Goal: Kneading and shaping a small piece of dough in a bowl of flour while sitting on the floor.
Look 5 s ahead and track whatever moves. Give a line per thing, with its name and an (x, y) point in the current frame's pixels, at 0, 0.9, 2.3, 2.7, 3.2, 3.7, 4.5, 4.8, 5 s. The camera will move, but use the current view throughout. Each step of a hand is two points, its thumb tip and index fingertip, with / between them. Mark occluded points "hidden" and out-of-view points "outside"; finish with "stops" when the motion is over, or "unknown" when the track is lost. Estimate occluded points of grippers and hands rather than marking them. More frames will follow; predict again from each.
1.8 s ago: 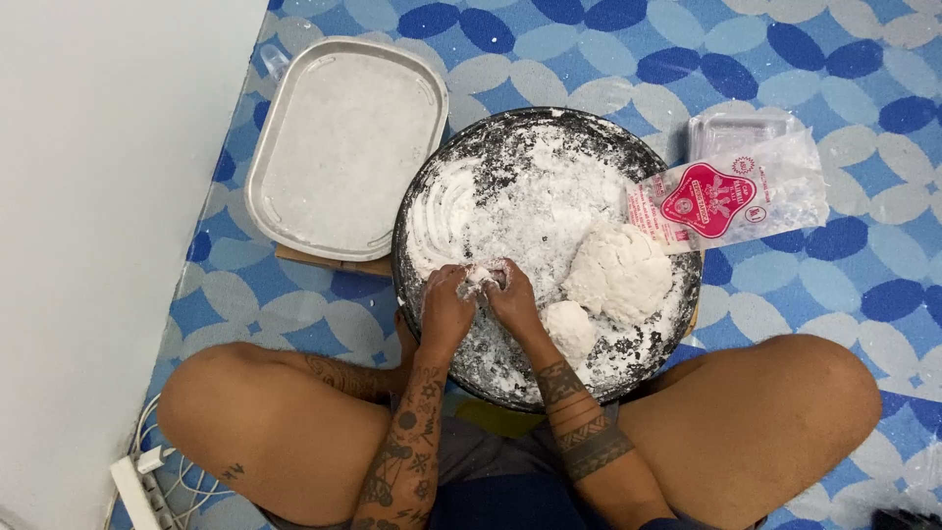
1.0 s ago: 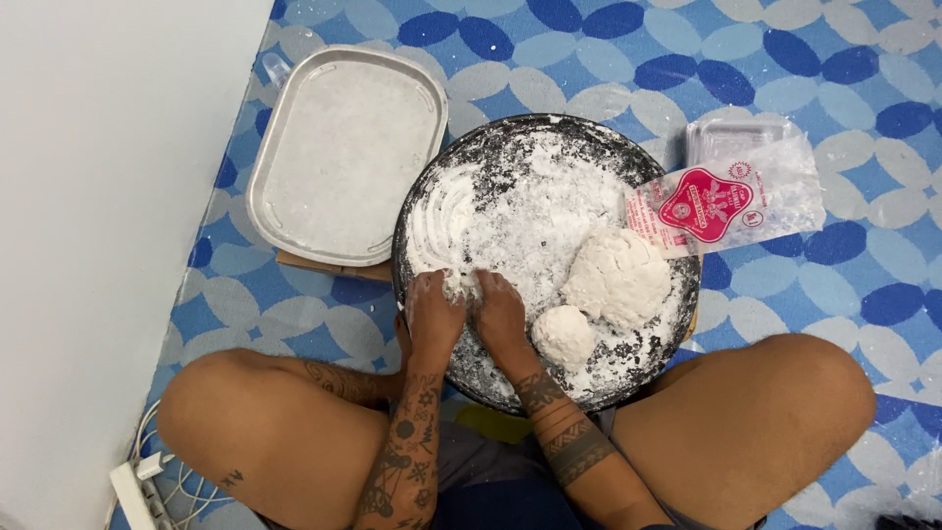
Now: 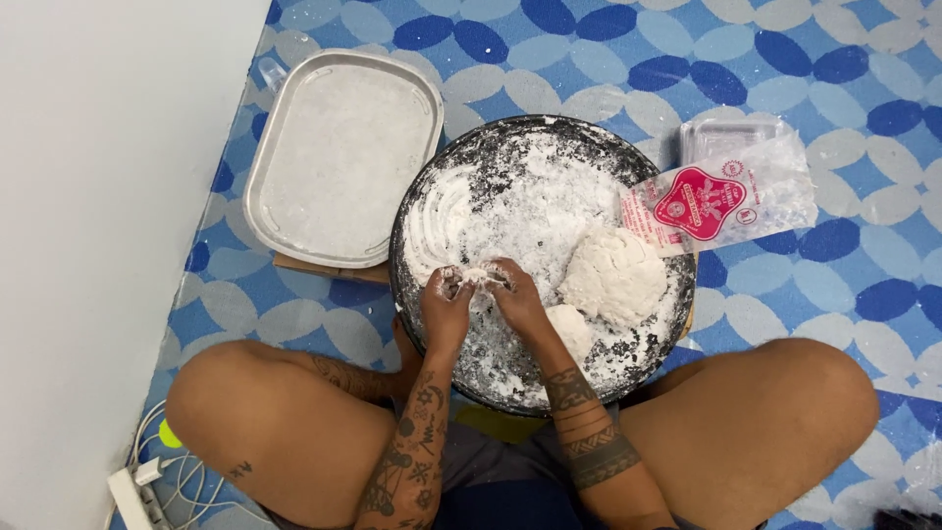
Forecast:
small round dough piece: (474, 275) (535, 267) (519, 268) (519, 266) (521, 270) (524, 273) (522, 271) stops
left hand: (466, 287)/(437, 274) (533, 282)/(514, 273) (501, 280)/(484, 261) (505, 272)/(464, 259) (508, 268)/(497, 256) (508, 272)/(506, 266) (502, 276)/(506, 273) stops
right hand: (489, 290)/(482, 270) (549, 276)/(569, 246) (528, 282)/(536, 258) (530, 283)/(539, 251) (526, 286)/(531, 270) (535, 294)/(544, 257) (529, 289)/(533, 264) (525, 286)/(530, 261) (533, 294)/(532, 282)

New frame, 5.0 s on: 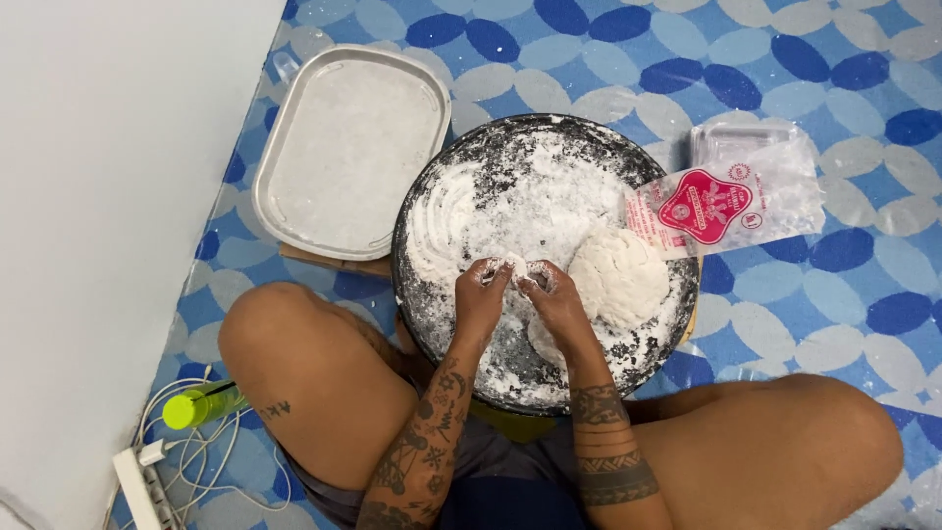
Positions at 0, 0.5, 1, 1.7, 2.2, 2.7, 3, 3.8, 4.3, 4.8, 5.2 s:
small round dough piece: (517, 269) (519, 265) (510, 261) (490, 161) stops
fist-sized dough lump: (545, 337) (545, 337) (545, 337) (545, 337) (547, 320) (567, 291) (557, 292) (554, 294) (538, 288) (558, 326) (553, 324)
left hand: (501, 273)/(500, 268) (502, 268)/(491, 257) (489, 270)/(486, 258) (479, 255)/(472, 248) (540, 347)/(537, 305) (537, 299)/(541, 283) (555, 306)/(535, 273) (540, 294)/(542, 278) (517, 280)/(514, 272) (552, 307)/(547, 265) (523, 284)/(527, 270)
right hand: (532, 291)/(532, 279) (535, 284)/(538, 273) (528, 265)/(528, 259) (513, 225)/(516, 213) (549, 344)/(559, 300) (555, 311)/(577, 280) (550, 315)/(567, 283) (528, 327)/(561, 268) (532, 311)/(542, 300) (575, 291)/(562, 296) (546, 300)/(542, 297)

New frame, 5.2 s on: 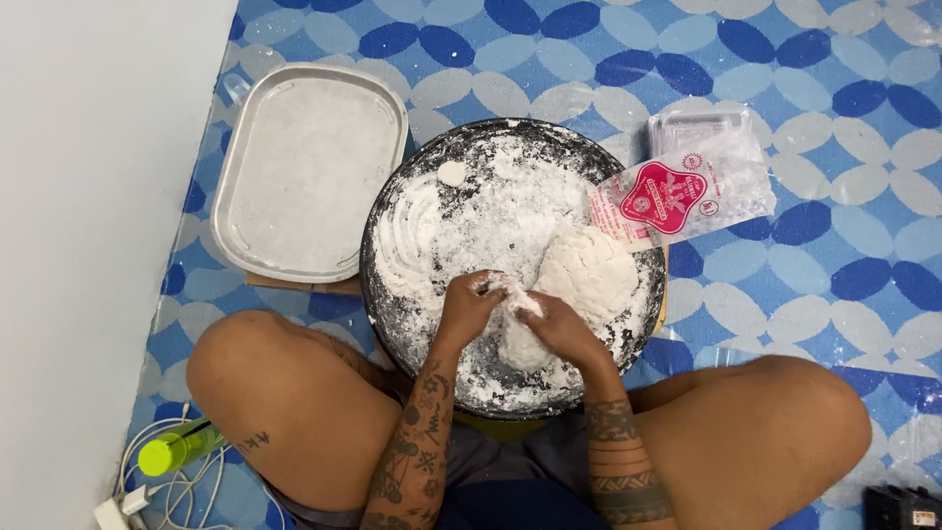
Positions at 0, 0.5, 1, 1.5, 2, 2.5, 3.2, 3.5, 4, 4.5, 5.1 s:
small floury dough piece: (497, 286) (408, 249) (510, 281) (540, 277) (528, 302) (527, 302) (531, 289) (525, 293) (518, 293) (521, 290) (508, 278)
left hand: (494, 294)/(497, 278) (422, 254)/(410, 250) (510, 290)/(486, 273) (525, 306)/(503, 281) (518, 319)/(519, 299) (520, 316)/(520, 308) (519, 316)/(522, 292) (517, 305)/(522, 293) (508, 288)/(494, 277) (512, 298)/(507, 289) (500, 290)/(496, 279)
right hand: (516, 309)/(513, 306) (514, 332)/(521, 304) (519, 301)/(526, 281) (549, 291)/(551, 276) (538, 317)/(545, 291) (542, 314)/(529, 296) (525, 300)/(541, 289) (538, 307)/(545, 292) (525, 316)/(533, 295) (548, 308)/(546, 297) (551, 305)/(549, 294)

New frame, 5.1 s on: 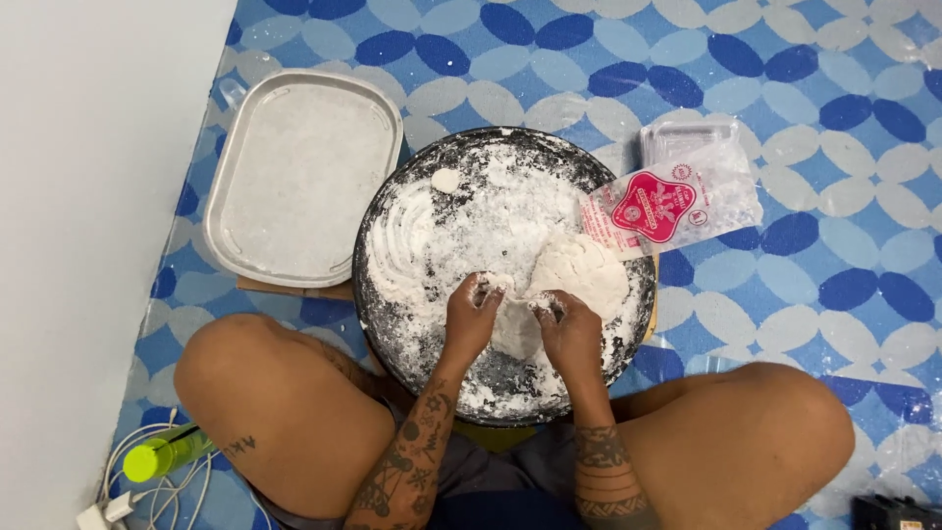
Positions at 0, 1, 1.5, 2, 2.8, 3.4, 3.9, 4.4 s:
small floury dough piece: (500, 284) (517, 294) (515, 283) (514, 294) (523, 280) (511, 286) (520, 291) (469, 275)
left hand: (493, 296)/(489, 285) (502, 312)/(495, 285) (506, 296)/(497, 281) (511, 307)/(515, 287) (525, 320)/(528, 297) (500, 300)/(499, 285) (521, 318)/(523, 284) (476, 285)/(474, 273)
right hand: (543, 312)/(542, 301) (532, 311)/(578, 284) (534, 302)/(532, 291) (524, 304)/(504, 301) (552, 296)/(543, 291) (525, 296)/(531, 284) (518, 291)/(525, 283) (559, 308)/(555, 297)

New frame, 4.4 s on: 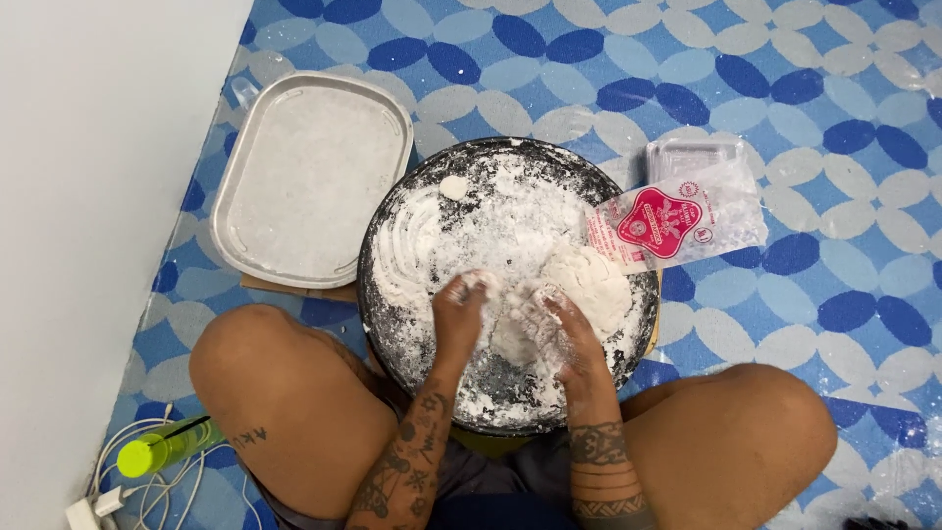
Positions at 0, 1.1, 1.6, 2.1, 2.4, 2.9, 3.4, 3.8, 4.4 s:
small floury dough piece: (477, 281) (516, 294) (527, 294) (536, 283) (516, 292) (472, 293) (391, 282) hidden hidden
left hand: (483, 292)/(482, 280) (510, 315)/(507, 293) (505, 309)/(497, 300) (488, 303)/(496, 285) (503, 308)/(497, 287) (483, 299)/(487, 285) (401, 283)/(381, 274) (426, 305)/(421, 298) (442, 302)/(434, 289)
right hand: (565, 318)/(560, 307) (521, 306)/(523, 296) (554, 307)/(554, 300) (552, 314)/(558, 301) (540, 310)/(540, 302) (565, 288)/(555, 285) (565, 314)/(563, 311) (547, 301)/(543, 298) (549, 304)/(546, 300)

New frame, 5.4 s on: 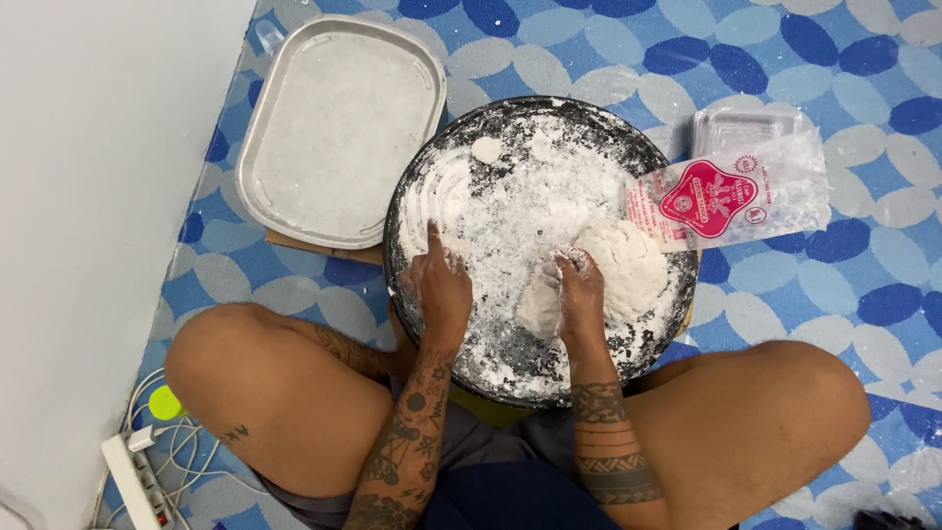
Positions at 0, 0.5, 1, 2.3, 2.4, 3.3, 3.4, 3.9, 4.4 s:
small floury dough piece: (453, 256) (513, 264) (545, 267) (537, 270) (532, 261) (511, 265) (506, 263) (414, 261) (462, 278)
left hand: (455, 265)/(435, 228) (499, 267)/(492, 258) (549, 288)/(532, 249) (532, 283)/(530, 262) (524, 277)/(519, 254) (503, 289)/(494, 255) (495, 290)/(486, 257) (442, 259)/(422, 251) (458, 288)/(453, 267)
right hand: (567, 272)/(565, 266) (520, 276)/(530, 258) (560, 267)/(558, 270) (539, 282)/(539, 276) (544, 289)/(546, 274) (528, 274)/(534, 264) (524, 271)/(529, 261) (468, 295)/(466, 275) (472, 296)/(470, 276)

